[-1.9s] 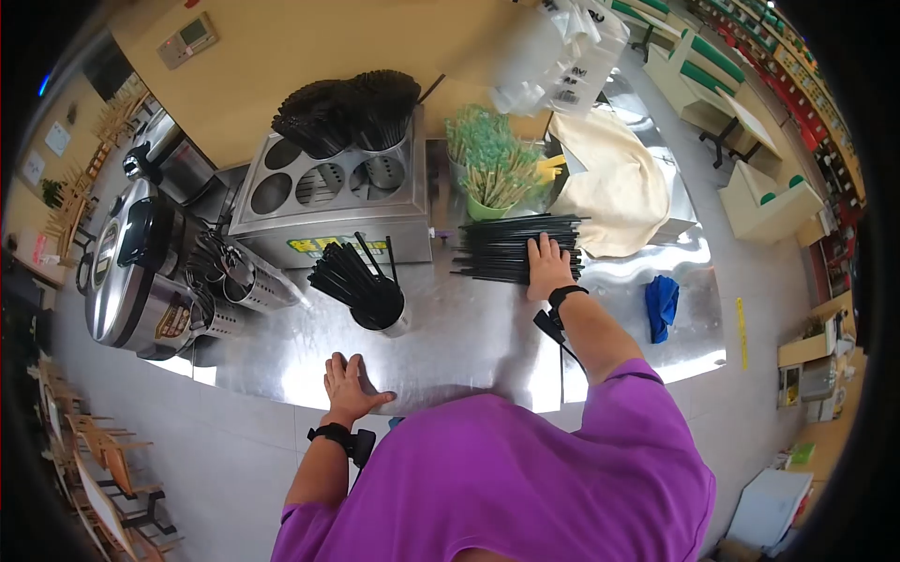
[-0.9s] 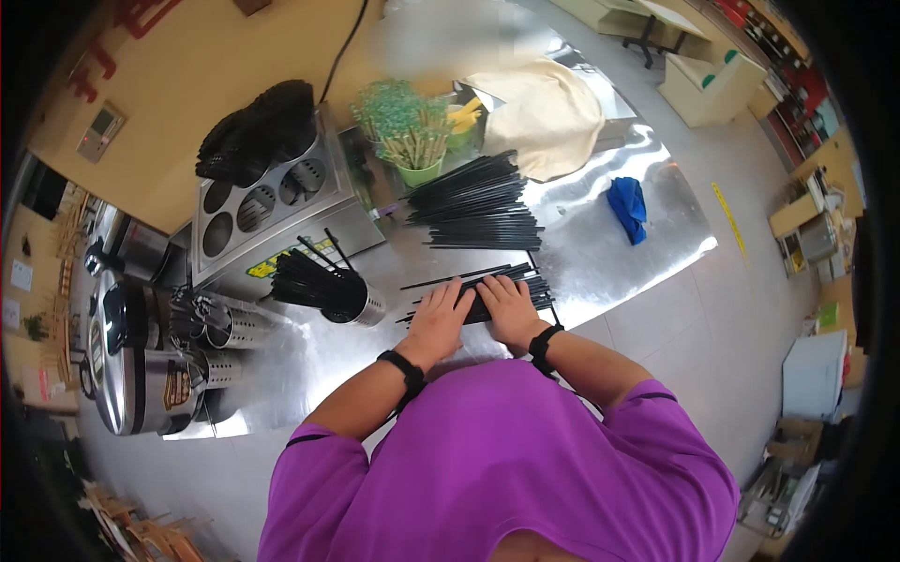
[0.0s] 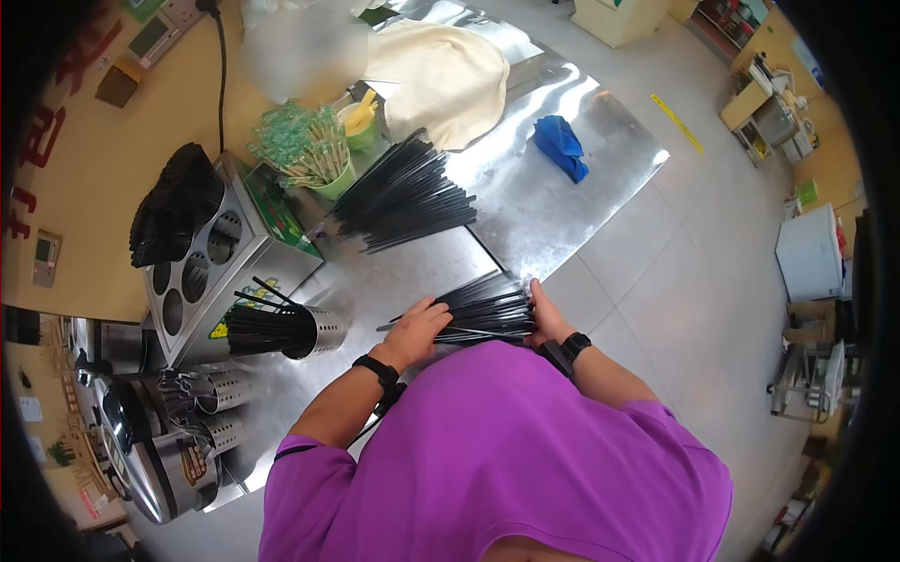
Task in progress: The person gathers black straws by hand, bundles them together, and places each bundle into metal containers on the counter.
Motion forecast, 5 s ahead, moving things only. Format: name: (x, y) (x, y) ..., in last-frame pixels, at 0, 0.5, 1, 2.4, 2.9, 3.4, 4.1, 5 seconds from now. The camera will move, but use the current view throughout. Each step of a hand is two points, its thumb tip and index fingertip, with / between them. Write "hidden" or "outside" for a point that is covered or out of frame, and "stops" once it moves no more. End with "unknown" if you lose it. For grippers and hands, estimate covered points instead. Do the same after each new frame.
bundle of black straws: (471, 312) (481, 320) (466, 330) (244, 332) (263, 335) hidden hidden hidden
left hand: (434, 344)/(451, 317) (446, 339)/(461, 306) (443, 334)/(447, 324) (281, 330)/(257, 319) (309, 355)/(278, 360) (277, 342)/(230, 323) (332, 350)/(287, 322) (333, 347)/(293, 319)
right hand: (531, 282)/(516, 303) (525, 293)/(507, 312) (524, 296)/(499, 324) (232, 376)/(222, 343) (274, 357)/(264, 323) (299, 346)/(275, 277) (319, 367)/(303, 321) (341, 362)/(309, 309)

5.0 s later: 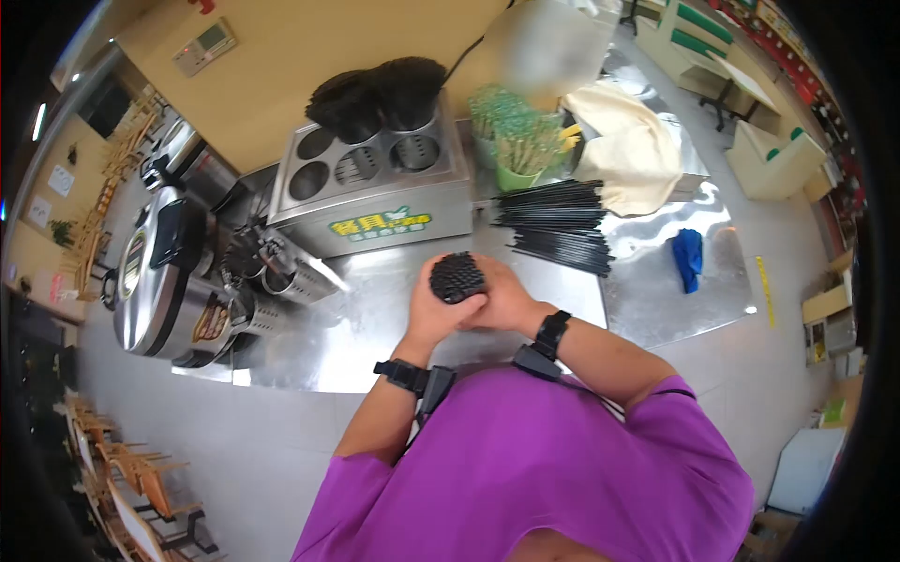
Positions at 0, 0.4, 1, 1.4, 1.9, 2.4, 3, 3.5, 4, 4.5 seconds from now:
bundle of black straws: hidden hidden (545, 196) (543, 201) (548, 210) (594, 211) (494, 286) (446, 309) (455, 309) (441, 362)
left hand: (482, 302)/(453, 258) (469, 315)/(425, 264) (414, 370)/(392, 360) (421, 370)/(402, 364) (436, 372)/(422, 364) (545, 336)/(510, 255) (482, 373)/(473, 339) (475, 394)/(475, 351) (478, 373)/(474, 336) (446, 414)/(454, 395)
right hand: (460, 321)/(463, 260) (505, 302)/(504, 232) (563, 226)/(548, 178) (561, 218)/(551, 195) (562, 219)/(559, 204) (564, 238)/(563, 217) (468, 343)/(460, 305) (437, 365)/(434, 331) (494, 372)/(475, 336) (438, 357)/(428, 354)

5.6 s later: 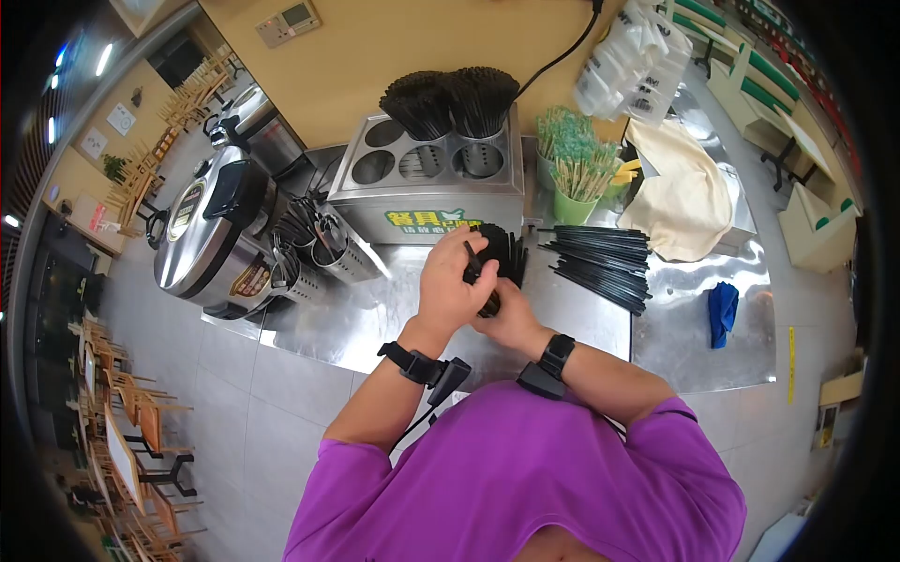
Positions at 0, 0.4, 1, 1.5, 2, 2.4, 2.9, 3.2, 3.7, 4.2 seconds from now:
perforated metal cup holding black straws: (495, 281) (495, 281) (489, 283) (504, 297) (501, 297) (501, 296) (501, 302) (505, 300) (498, 291) (501, 291)
left hand: (495, 269)/(481, 242) (471, 276)/(428, 228) (508, 299)/(468, 239) (517, 325)/(490, 268) (517, 327)/(487, 264) (518, 327)/(488, 266) (518, 332)/(490, 277) (516, 342)/(489, 278) (483, 353)/(462, 308) (450, 350)/(438, 334)
right hand: (472, 318)/(480, 286) (499, 311)/(522, 242) (483, 302)/(486, 228) (491, 333)/(508, 261) (486, 335)/(502, 261) (487, 333)/(504, 262) (499, 308)/(500, 269) (511, 313)/(520, 255) (601, 282)/(601, 222) (605, 274)/(602, 236)

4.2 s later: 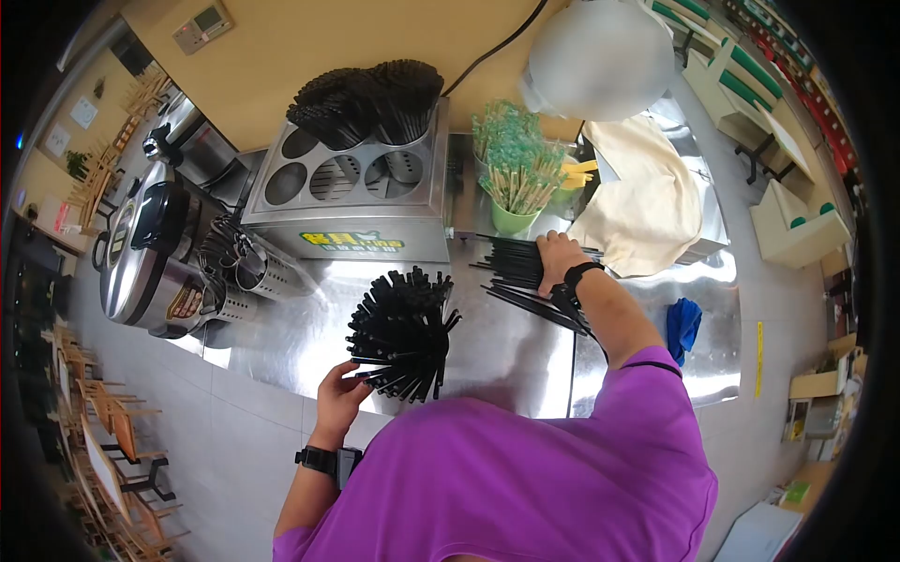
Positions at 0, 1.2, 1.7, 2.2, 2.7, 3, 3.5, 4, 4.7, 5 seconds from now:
bundle of black straws: (534, 257) (540, 279) (537, 279) (545, 267) (614, 289) (398, 416) (308, 426) (389, 341) hidden hidden
left hand: (369, 383)/(358, 364) (368, 398)/(361, 385) (368, 397)/(361, 385) (355, 380)/(350, 369) (425, 421)/(397, 357) (443, 458)/(365, 452) (358, 443)/(313, 427) (418, 357)/(406, 334) (393, 405)/(322, 317) (419, 375)/(372, 291)
right hand: (545, 293)/(545, 248) (543, 302)/(546, 267) (539, 290)/(542, 269) (545, 278)/(552, 259) (657, 247)/(661, 232) (430, 332)/(406, 334) (373, 368)/(346, 411) (436, 424)/(454, 392) (414, 387)/(430, 282) (406, 397)/(421, 288)

